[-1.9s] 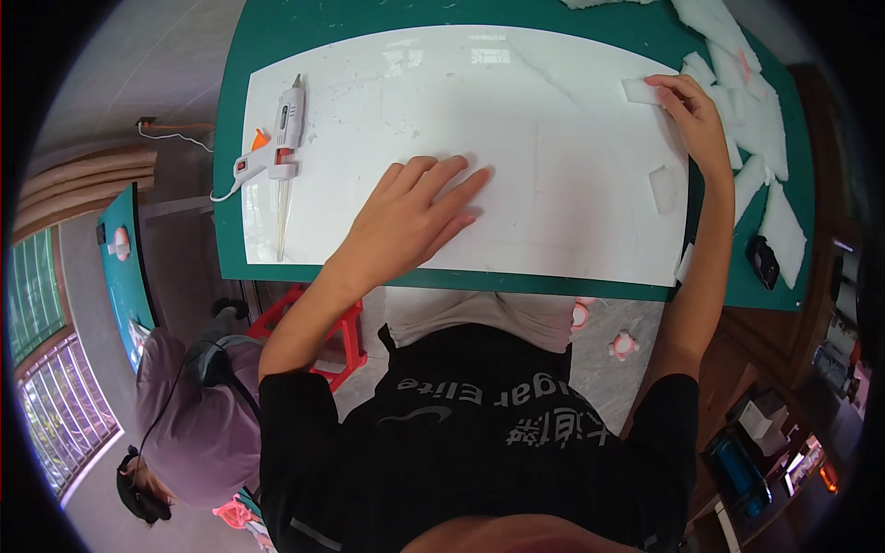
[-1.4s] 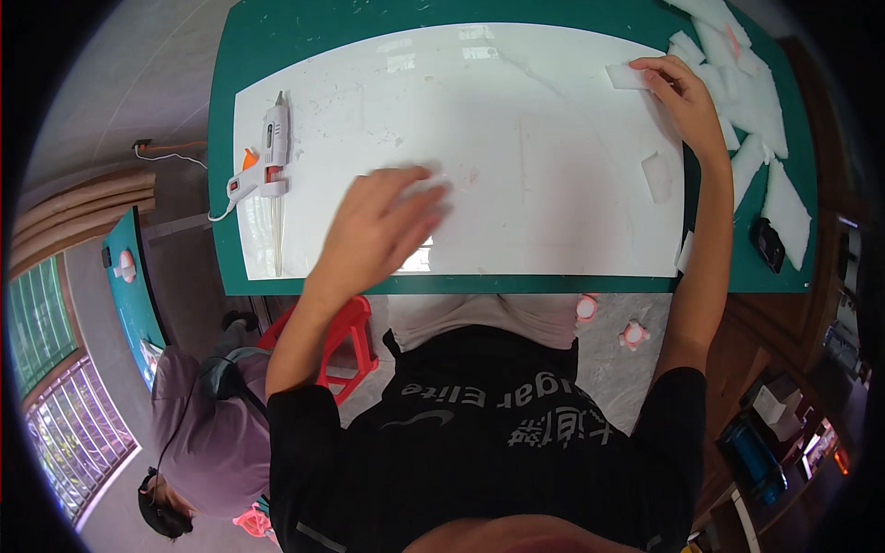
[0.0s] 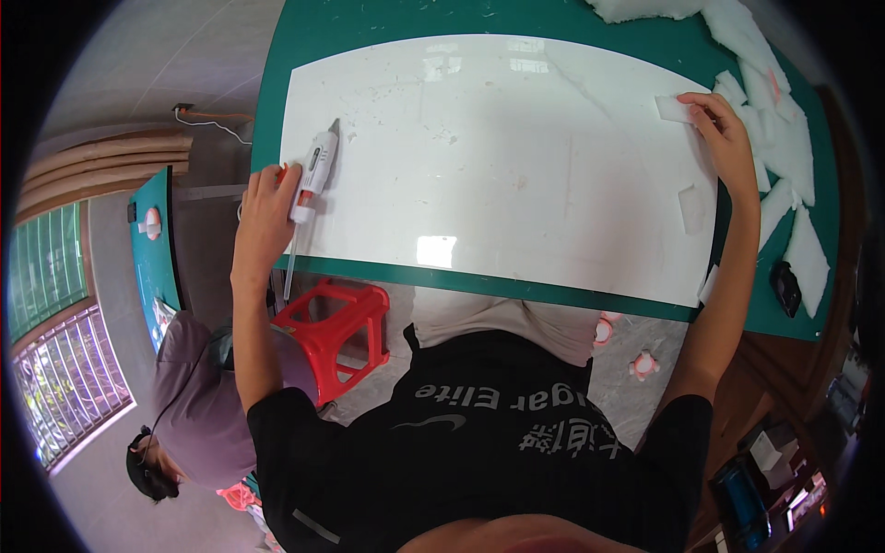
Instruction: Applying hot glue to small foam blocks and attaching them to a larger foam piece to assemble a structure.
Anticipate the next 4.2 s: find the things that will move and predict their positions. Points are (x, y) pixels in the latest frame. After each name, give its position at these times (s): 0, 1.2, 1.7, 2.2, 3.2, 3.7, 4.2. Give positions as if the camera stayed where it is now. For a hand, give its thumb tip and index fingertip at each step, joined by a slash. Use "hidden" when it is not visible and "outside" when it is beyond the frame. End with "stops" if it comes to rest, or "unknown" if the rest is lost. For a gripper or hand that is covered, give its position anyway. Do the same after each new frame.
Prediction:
white hot glue gun: (310, 187) (323, 198) (327, 205) (341, 197) (329, 189) (337, 188) (338, 190)
left hand: (284, 204)/(296, 165) (285, 209)/(302, 180) (286, 218)/(304, 190) (299, 213)/(316, 184) (297, 216)/(313, 180) (302, 218)/(320, 181) (304, 220)/(319, 183)

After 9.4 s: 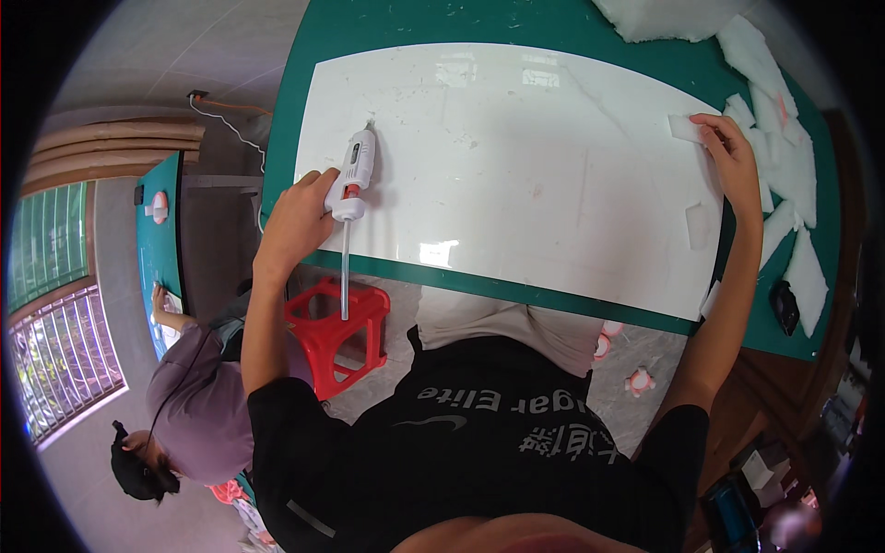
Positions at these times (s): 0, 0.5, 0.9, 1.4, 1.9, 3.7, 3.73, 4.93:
white hot glue gun: (351, 178) (356, 188) (354, 178) (373, 211) (463, 249) (403, 186) (402, 186) (410, 184)
left hand: (327, 207)/(338, 178) (329, 217)/(340, 183) (328, 210)/(339, 179) (340, 231)/(358, 194) (422, 246)/(444, 224) (374, 203)/(388, 169) (368, 203)/(380, 169) (171, 209)/(161, 195)
right hand: (703, 127)/(693, 120) (703, 127)/(693, 120) (703, 128)/(693, 121) (704, 129)/(695, 122) (702, 128)/(692, 120) (709, 127)/(701, 122) (709, 126)/(700, 122) (726, 146)/(714, 130)

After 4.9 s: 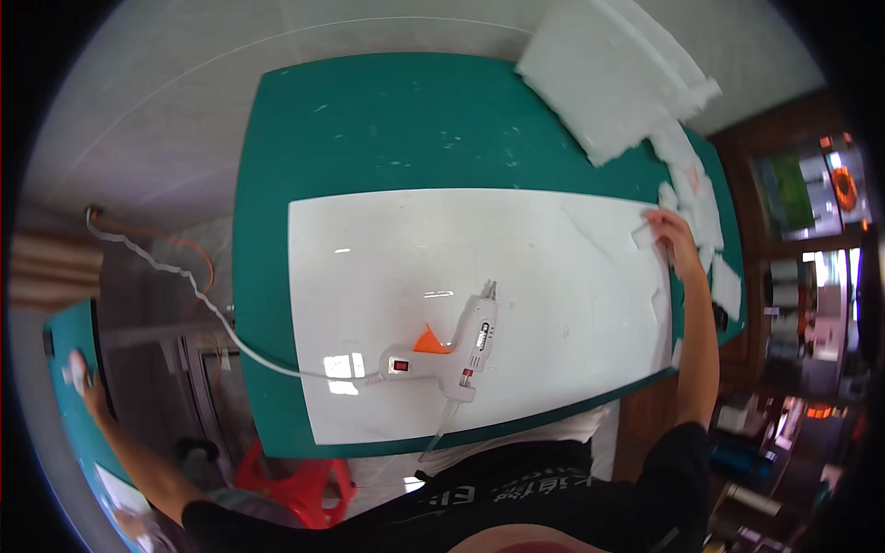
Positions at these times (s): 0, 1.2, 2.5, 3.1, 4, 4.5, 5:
white hot glue gun: (460, 359) (460, 359) (460, 359) (437, 356) (517, 363) (512, 364) (499, 381)
pink-rimmed round foam piece: (77, 371) (67, 262) (642, 320) (680, 313) (669, 318) (668, 318) (675, 314)
left hand: (93, 364)/(81, 345) (77, 333)/(66, 309) (393, 376)/(431, 318) (384, 380)/(407, 339) (485, 366)/(493, 343) (476, 368)/(485, 345) (458, 387)/(475, 355)
right hand: (658, 229)/(646, 218) (647, 226)/(637, 219) (585, 312)/(580, 261) (603, 303)/(606, 265) (600, 299)/(602, 279) (600, 300)/(603, 280) (597, 296)/(606, 273)

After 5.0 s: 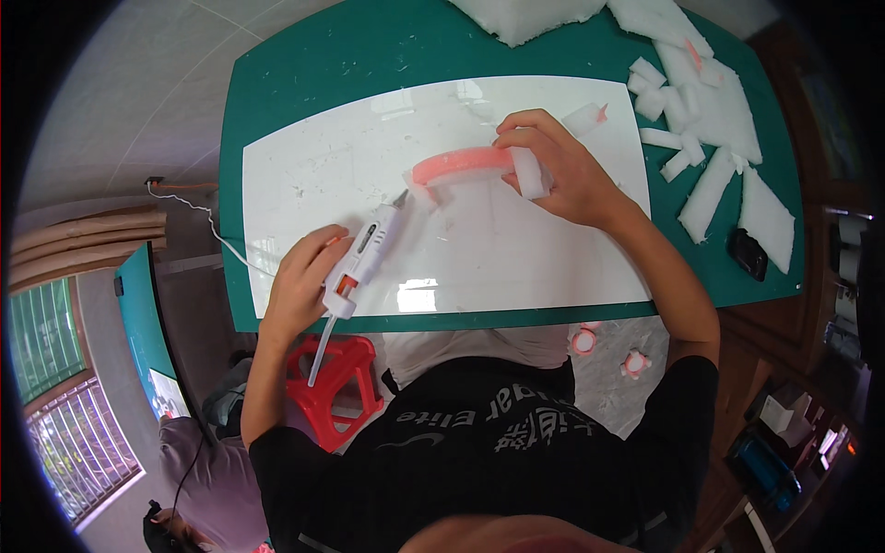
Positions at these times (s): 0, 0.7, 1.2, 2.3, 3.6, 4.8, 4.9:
white hot glue gun: (354, 265) (353, 245) stops
small white foam block with pink mark: (584, 119) (584, 119) (583, 116) (403, 207) (385, 186) (431, 170) (435, 169)
left hand: (345, 275)/(347, 243) (389, 128)/(422, 103) (564, 123)/(603, 120) (369, 170)/(374, 141) (402, 215)/(384, 155) (443, 210)/(429, 153) (445, 209)/(434, 153)

